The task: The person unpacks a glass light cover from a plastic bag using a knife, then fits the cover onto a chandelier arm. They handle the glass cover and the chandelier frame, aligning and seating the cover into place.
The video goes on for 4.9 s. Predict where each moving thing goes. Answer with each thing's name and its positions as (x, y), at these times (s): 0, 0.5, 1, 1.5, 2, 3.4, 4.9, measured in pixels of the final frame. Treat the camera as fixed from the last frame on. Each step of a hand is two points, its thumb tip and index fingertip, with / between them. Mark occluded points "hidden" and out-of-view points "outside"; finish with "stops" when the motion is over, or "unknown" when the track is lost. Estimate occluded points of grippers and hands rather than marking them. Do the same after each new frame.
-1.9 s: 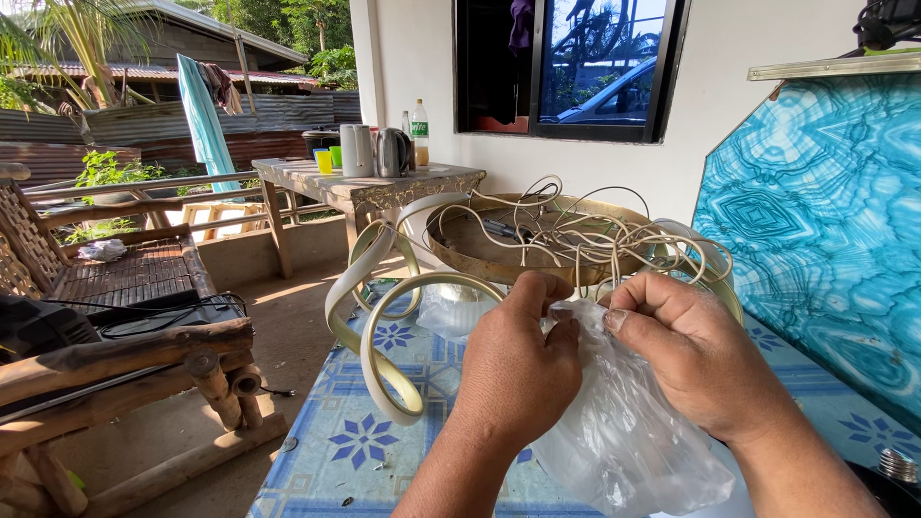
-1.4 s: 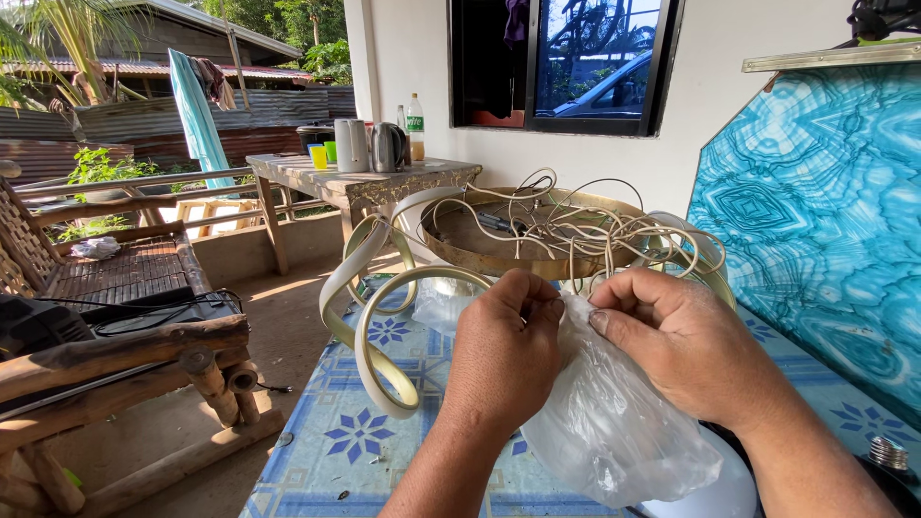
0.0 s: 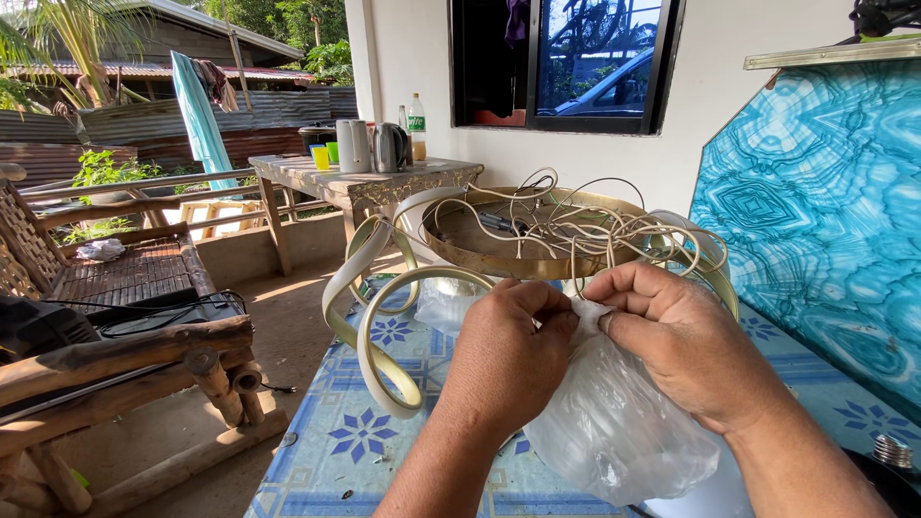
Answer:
left hand: (570, 321)/(565, 310) (574, 315)/(566, 311) (565, 325)/(557, 324) (565, 320)/(554, 319) (570, 317)/(570, 308) (560, 317)/(560, 315) (549, 317)/(551, 316)
right hand: (601, 322)/(580, 300) (608, 310)/(594, 301) (597, 325)/(578, 320) (602, 310)/(604, 311) (616, 312)/(603, 321) stops

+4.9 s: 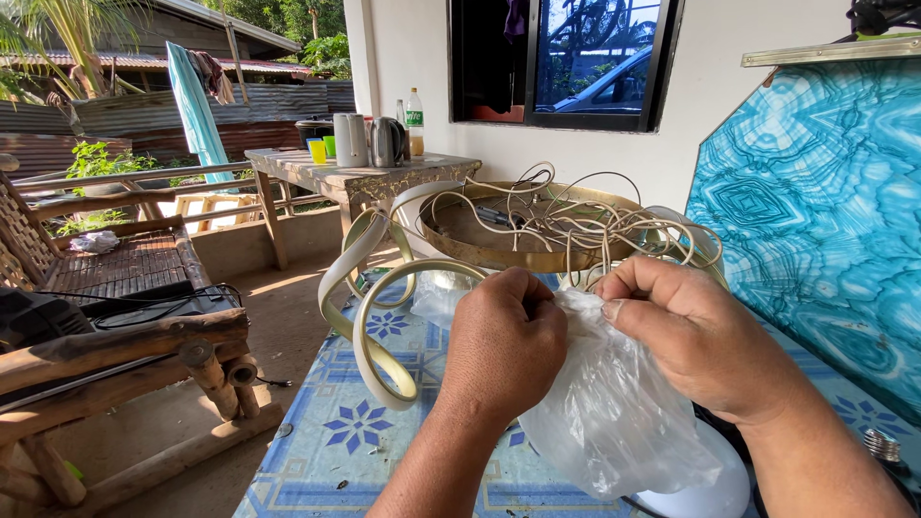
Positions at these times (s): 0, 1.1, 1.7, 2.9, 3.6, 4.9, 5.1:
translucent white plastic bag: (612, 406) (618, 403) (617, 403) (622, 377) (635, 386) (610, 439) (607, 459)
left hand: (545, 310)/(546, 309) (551, 311)/(541, 316) (549, 311)/(544, 300) (531, 282)/(522, 241) (589, 397)/(595, 385) (545, 420)/(533, 409) (554, 396)/(519, 343)
right hand: (610, 307)/(600, 318) (608, 294)/(594, 292) (609, 297)/(596, 293) (680, 244)/(654, 281) (712, 215)/(611, 287) (662, 450)/(665, 423) (650, 511)/(647, 486)

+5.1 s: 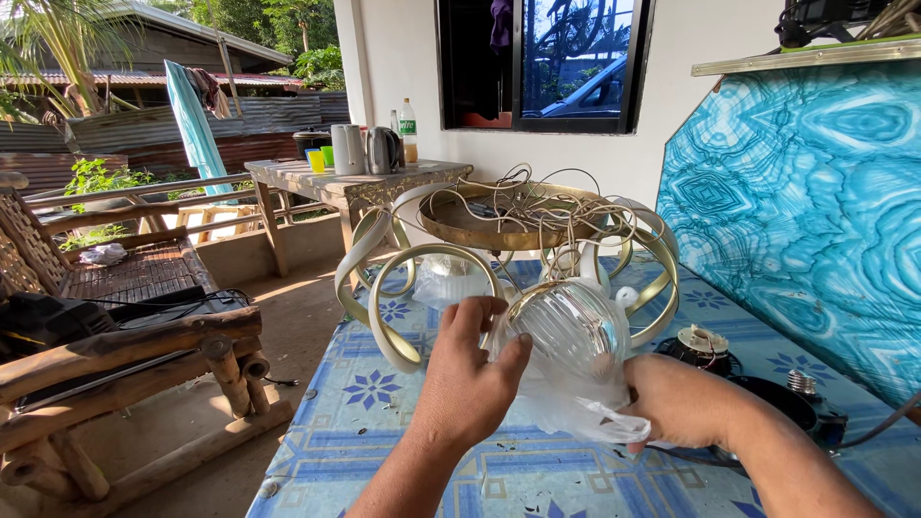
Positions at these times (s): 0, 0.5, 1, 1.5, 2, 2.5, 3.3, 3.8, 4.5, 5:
translucent white plastic bag: (568, 396) (555, 405) (525, 408) (533, 409) (525, 409) (441, 365) (455, 411) (419, 407) (369, 397) (369, 397)
ribbed glass light cover: (567, 331) (567, 331) (560, 331) (561, 319) (556, 310) (569, 283) (573, 294) (573, 304) (570, 312) (563, 309)
left hand: (523, 344)/(496, 307) (501, 379)/(489, 376) (471, 391)/(469, 391) (482, 403)/(489, 408) (485, 402)/(490, 411) (378, 360)/(391, 355) (447, 428)/(438, 389) (420, 403)/(394, 385) (519, 330)/(492, 309) (524, 327)/(496, 304)
right hand: (604, 437)/(604, 422) (622, 332)/(631, 308) (560, 410)/(595, 270) (566, 378)/(611, 273) (531, 356)/(604, 247) (559, 271)/(583, 252) (557, 300)/(600, 261) (558, 310)/(602, 274) (642, 290)/(622, 307) (650, 293)/(634, 291)

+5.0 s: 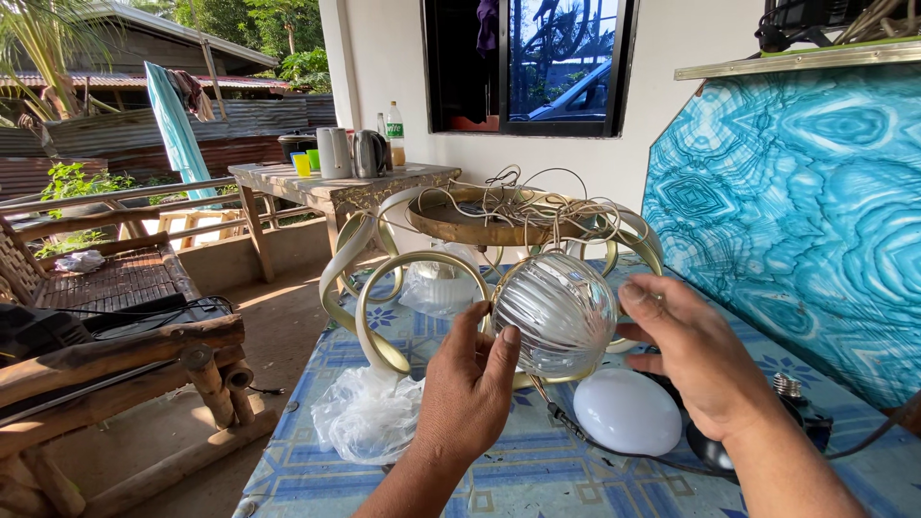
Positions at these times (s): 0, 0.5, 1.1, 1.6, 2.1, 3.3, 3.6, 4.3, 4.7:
ribbed glass light cover: (554, 314) (561, 314) (558, 301) (539, 255) (545, 261) (549, 293) (552, 283) (557, 278) (557, 275)
gold chandelier frame with looped arms and wires: (507, 229) (507, 229) (505, 224) (498, 214) (498, 218) (513, 218) (505, 207) stops
left hand: (515, 332)/(486, 309) (522, 349)/(492, 325) (507, 353)/(483, 317) (496, 353)/(504, 358) (501, 307)/(485, 291) (504, 209)/(508, 219) (534, 208)/(516, 264) (572, 242)/(539, 219) (566, 236)/(552, 212)
right hand: (640, 297)/(625, 294) (581, 290)/(592, 287) (601, 259)/(567, 279) (568, 233)/(576, 243) (577, 247)/(558, 246) (587, 281)/(556, 270) (592, 269)/(555, 258) (611, 255)/(562, 253) (611, 234)/(556, 245)

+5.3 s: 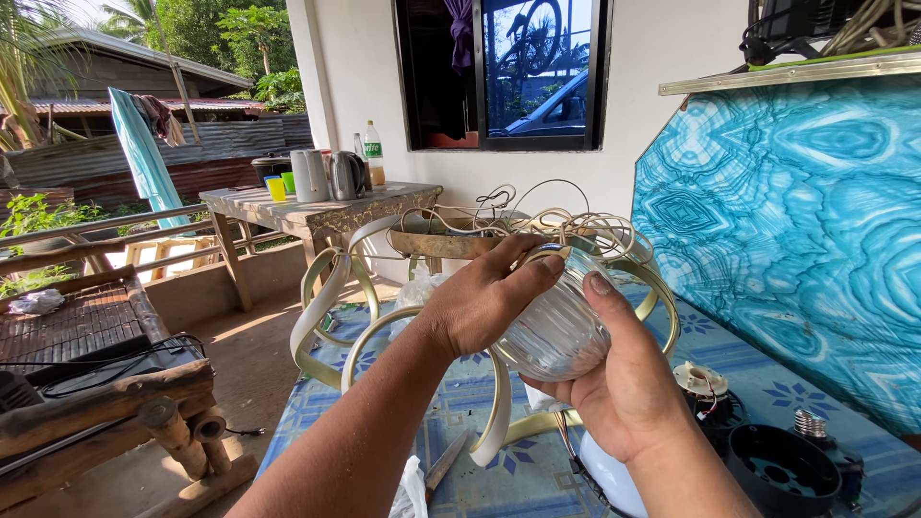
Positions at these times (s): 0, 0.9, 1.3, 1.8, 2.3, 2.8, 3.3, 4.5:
ribbed glass light cover: (558, 319) (556, 318) (556, 317) (554, 314) (559, 312) (553, 304) (543, 294) (550, 296)
left hand: (558, 263)/(542, 241) (555, 248)/(543, 249) (546, 249)/(528, 262) (511, 249)/(508, 282) (544, 310)/(501, 266) (517, 236)/(521, 238) (555, 228)/(534, 240) (542, 224)/(540, 249)
right hand: (605, 272)/(556, 284) (606, 271)/(553, 293) (602, 277)/(557, 299) (577, 308)/(568, 301) (638, 292)/(575, 296) (599, 268)/(555, 274) (583, 271)/(537, 263) (564, 277)/(578, 246)

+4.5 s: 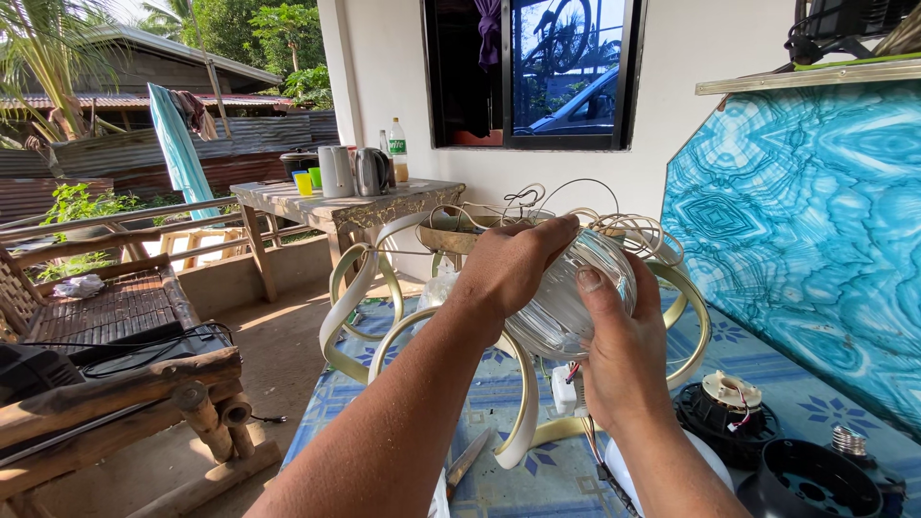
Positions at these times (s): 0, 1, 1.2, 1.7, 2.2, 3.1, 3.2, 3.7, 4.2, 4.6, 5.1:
ribbed glass light cover: (573, 295) (580, 285) (580, 294) (635, 312) (612, 392) (589, 446) (585, 460) (573, 477) (571, 434) (543, 413) (528, 414)
gold chandelier frame with looped arms and wires: (509, 235) (503, 238) (503, 239) (509, 244) (514, 254) (527, 262) (527, 262) (517, 260) (514, 258) (519, 252) (528, 254)
left hand: (567, 222)/(564, 248) (569, 211)/(559, 231) (568, 210)/(572, 260) (582, 229)/(556, 264) (586, 298)/(530, 320) (536, 419)/(527, 384) (537, 430)/(533, 390) (517, 450)/(512, 399) (515, 418)/(513, 383) (493, 392)/(489, 358) (478, 395)/(475, 361)
right hand: (590, 277)/(602, 246) (561, 301)/(619, 241) (527, 339)/(615, 253) (723, 319)/(636, 267) (707, 373)/(618, 359) (643, 389)/(592, 393) (644, 398)/(592, 402) (646, 375)/(649, 372) (620, 347)/(602, 357) (610, 353)/(592, 347) (599, 366)/(580, 355)

